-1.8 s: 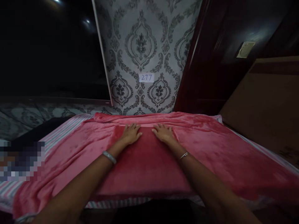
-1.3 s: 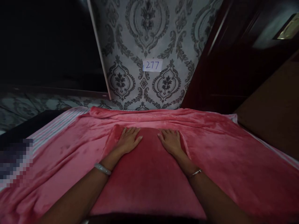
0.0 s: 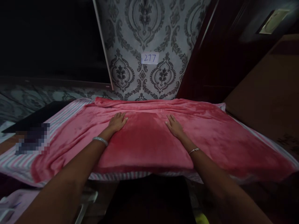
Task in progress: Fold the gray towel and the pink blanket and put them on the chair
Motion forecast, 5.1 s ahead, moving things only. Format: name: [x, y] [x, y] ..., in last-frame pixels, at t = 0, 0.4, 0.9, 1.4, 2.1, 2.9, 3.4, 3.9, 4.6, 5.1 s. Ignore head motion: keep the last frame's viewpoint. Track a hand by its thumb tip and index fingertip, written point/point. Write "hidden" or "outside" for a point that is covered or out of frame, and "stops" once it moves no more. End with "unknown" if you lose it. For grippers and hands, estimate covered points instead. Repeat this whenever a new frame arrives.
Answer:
left hand: [126, 118]/[124, 113] [143, 142]/[142, 129] [145, 149]/[144, 137] [129, 145]/[127, 133] [133, 127]/[136, 121] [142, 123]/[141, 117] [129, 115]/[126, 111] [129, 117]/[125, 114] [120, 114]/[115, 117] [120, 104]/[117, 107]
right hand: [166, 122]/[167, 116] [152, 141]/[153, 130] [150, 146]/[150, 135] [166, 149]/[165, 138] [161, 130]/[158, 123] [146, 123]/[146, 116] [159, 116]/[160, 114] [160, 118]/[161, 116] [169, 116]/[173, 115] [169, 111]/[170, 112]

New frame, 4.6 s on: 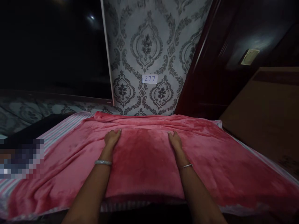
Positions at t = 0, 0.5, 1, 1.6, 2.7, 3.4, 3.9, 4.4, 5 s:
folded pink fleece blanket: [144, 161] [146, 161] [153, 113] [150, 158] [148, 156] stops
left hand: [120, 130]/[115, 133] [122, 121]/[117, 124] [109, 108]/[106, 101] [101, 180]/[111, 166] [140, 147]/[135, 136] [139, 139]/[133, 133] [138, 139]/[132, 133] [136, 137]/[131, 131] [146, 170]/[145, 153]
right hand: [169, 133]/[173, 131] [169, 129]/[171, 130] [191, 117]/[192, 104] [195, 174]/[189, 163] [154, 145]/[157, 136] [146, 142]/[144, 135] unknown

